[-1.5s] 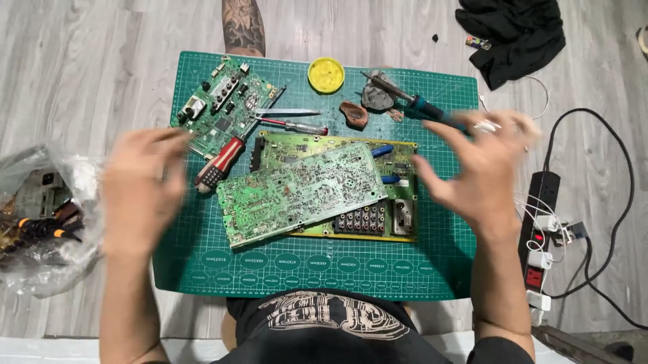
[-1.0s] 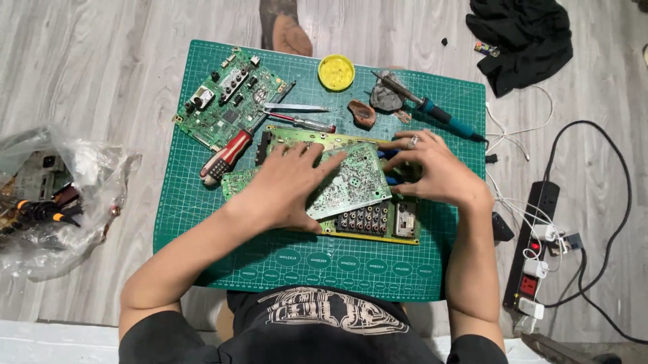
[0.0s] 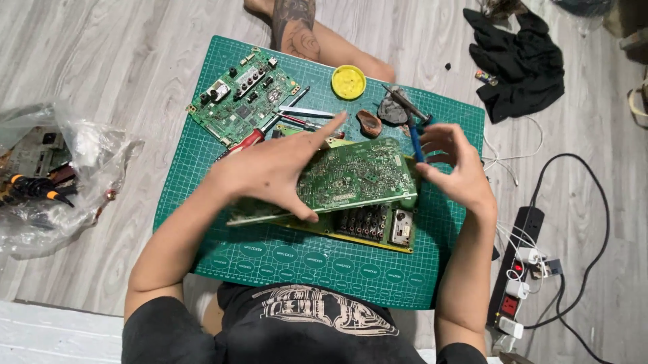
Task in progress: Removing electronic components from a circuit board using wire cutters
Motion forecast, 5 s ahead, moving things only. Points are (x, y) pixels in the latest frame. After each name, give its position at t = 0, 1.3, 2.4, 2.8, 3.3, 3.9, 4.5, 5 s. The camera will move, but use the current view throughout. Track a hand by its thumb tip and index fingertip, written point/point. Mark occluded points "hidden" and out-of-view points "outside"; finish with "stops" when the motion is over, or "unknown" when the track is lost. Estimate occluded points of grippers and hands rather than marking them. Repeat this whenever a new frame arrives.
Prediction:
long orange and green circuit board: (326, 182) (321, 119) (329, 123) (334, 127) (335, 128) (330, 130) (337, 127) (343, 128)
blue-handled wire cutters: (415, 133) (392, 143) (404, 141) (390, 147) (387, 148) (395, 146) (390, 150) (388, 148)
left hand: (316, 221)/(339, 110) (285, 99)/(351, 113) (296, 110)/(358, 120) (296, 121)/(356, 130) (303, 127)/(356, 130) (295, 141)/(359, 130) (297, 125)/(362, 134) (312, 133)/(358, 128)
right hand: (416, 168)/(426, 129) (381, 145)/(396, 107) (390, 137)/(395, 113) (377, 145)/(387, 118) (379, 146)/(385, 121) (408, 142)/(391, 129) (379, 148)/(388, 121) (378, 144)/(386, 120)

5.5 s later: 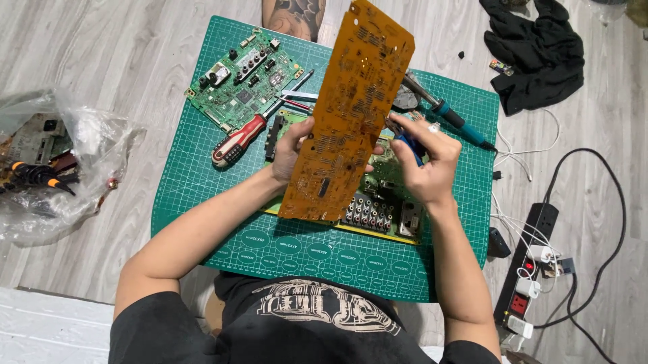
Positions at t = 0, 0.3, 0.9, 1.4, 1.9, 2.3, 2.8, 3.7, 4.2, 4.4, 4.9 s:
long orange and green circuit board: (348, 117) (349, 115) (352, 119) (353, 123) (345, 119) (352, 118) (360, 122) (362, 123) (364, 126) (368, 126) (361, 123)
blue-handled wire cutters: (404, 140) (396, 139) (388, 147) (385, 145) (390, 150) (394, 142) (390, 150) (389, 146) (389, 148) (390, 151) (386, 145)
left hand: (312, 109)/(364, 111) (318, 119)/(365, 116) (334, 169)/(361, 93) (343, 190)/(354, 88) (307, 137)/(322, 129) (335, 179)/(353, 91) (347, 196)/(355, 93) (354, 193)/(352, 87) (361, 202)/(350, 88) (368, 212)/(350, 92) (351, 201)/(349, 87)
right hand: (394, 138)/(391, 117) (383, 135)/(396, 107) (376, 143)/(387, 115) (379, 149)/(376, 128) (400, 146)/(379, 136) (383, 144)/(387, 117) (378, 146)/(393, 119) (380, 146)/(388, 118) (379, 145)/(381, 117) (377, 149)/(382, 121) (394, 146)/(383, 128)

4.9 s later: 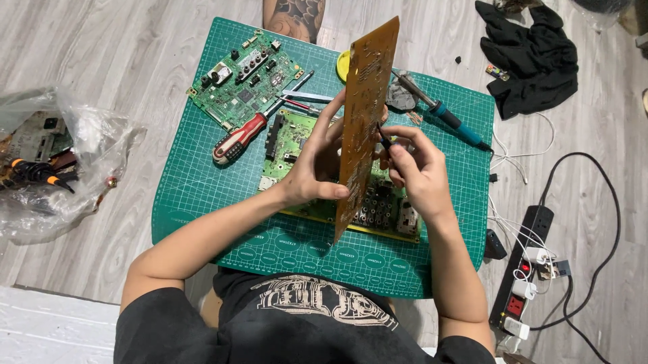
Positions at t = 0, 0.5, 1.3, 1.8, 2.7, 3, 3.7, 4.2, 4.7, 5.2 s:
long orange and green circuit board: (363, 123) (356, 120) (359, 120) (357, 121) (344, 123) (343, 121) (342, 120) (343, 114) (341, 117) (348, 116)
blue-handled wire cutters: (387, 146) (393, 148) (393, 150) (390, 151) (394, 149) (394, 147) (392, 145) (398, 145) (400, 146) (394, 146)
left hand: (353, 201)/(351, 87) (337, 188)/(351, 96) (345, 189)/(349, 98) (345, 194)/(350, 97) (308, 135)/(355, 114) (306, 119)/(359, 124) (315, 118)/(359, 115) (303, 130)/(343, 96) (306, 112)/(362, 113) (311, 135)/(362, 121)
right hand: (395, 146)/(384, 129) (414, 140)/(390, 129) (379, 147)/(395, 122) (377, 149)/(393, 125) (378, 148)/(398, 119) (381, 144)/(400, 118) (381, 144)/(396, 120) (391, 150)/(389, 134) (385, 145)/(402, 116) (379, 144)/(399, 118)

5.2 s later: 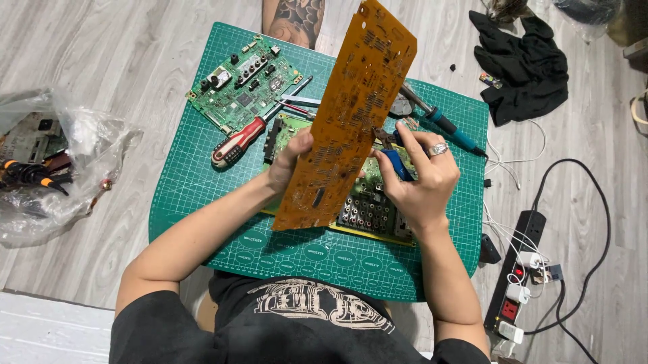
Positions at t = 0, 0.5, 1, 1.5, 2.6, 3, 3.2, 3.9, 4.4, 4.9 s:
long orange and green circuit board: (346, 121) (358, 125) (366, 129) (352, 122) (353, 126) (355, 118) (354, 117) (351, 119) (358, 120) (361, 123)
left hand: (310, 139)/(359, 127) (340, 184)/(367, 127) (356, 211)/(370, 124) (324, 178)/(364, 115) (333, 194)/(350, 102) (325, 185)/(350, 102) (304, 149)/(357, 123) (320, 131)/(360, 125) (331, 178)/(370, 142) (331, 184)/(368, 140)
right hand: (376, 149)/(395, 123) (378, 150)/(389, 127) (378, 154)/(382, 128) (397, 153)/(377, 144) (377, 153)/(383, 127) (394, 153)/(377, 139) (401, 152)/(377, 148) (379, 148)/(398, 115) stops

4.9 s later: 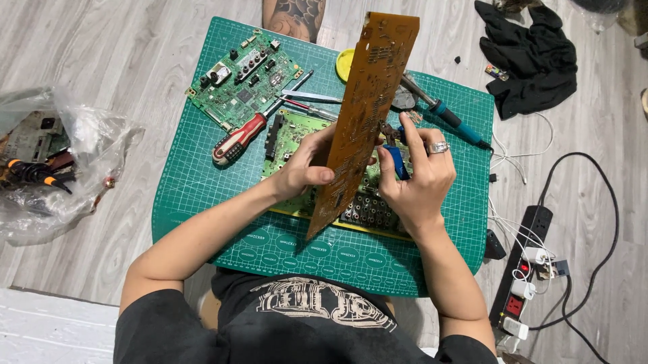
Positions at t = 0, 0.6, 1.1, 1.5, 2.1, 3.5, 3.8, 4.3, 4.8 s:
long orange and green circuit board: (361, 119) (360, 121) (360, 120) (361, 123) (363, 120) (356, 117) (357, 116) (354, 116) (351, 110)
left hand: (332, 182)/(369, 136) (329, 188)/(370, 135) (331, 189)/(367, 138) (343, 197)/(378, 127) (340, 196)/(375, 127) (322, 173)/(370, 134) (321, 172)/(355, 140) (307, 146)/(371, 138) (306, 132)/(354, 118)
right hand: (379, 145)/(399, 114) (379, 149)/(398, 114) (378, 146)/(396, 113) (379, 147)/(393, 116) (385, 145)/(377, 125) (390, 146)/(384, 122) (380, 146)/(395, 114) (378, 144)/(399, 113) (386, 146)/(403, 114)

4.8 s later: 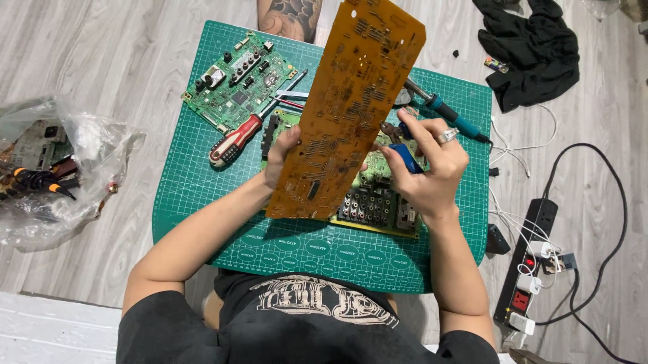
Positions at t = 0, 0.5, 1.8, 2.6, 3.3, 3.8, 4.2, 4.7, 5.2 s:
blue-handled wire cutters: (400, 145) (393, 142) (391, 141) (390, 142) (395, 142) (399, 142) (420, 131) stops
left hand: (302, 132)/(350, 117) (318, 139)/(361, 120) (317, 133)/(357, 92) (308, 126)/(352, 110) (306, 124)/(352, 108) (309, 126)/(352, 109) (311, 123)/(356, 113) (307, 115)/(361, 121) (301, 115)/(355, 103)
right hand: (382, 145)/(399, 112) (378, 136)/(396, 111) (378, 136)/(395, 114) (375, 136)/(396, 112) (377, 140)/(396, 114) (381, 140)/(401, 112) (400, 128)/(424, 103) (402, 128)/(426, 103) (405, 127)/(428, 103)

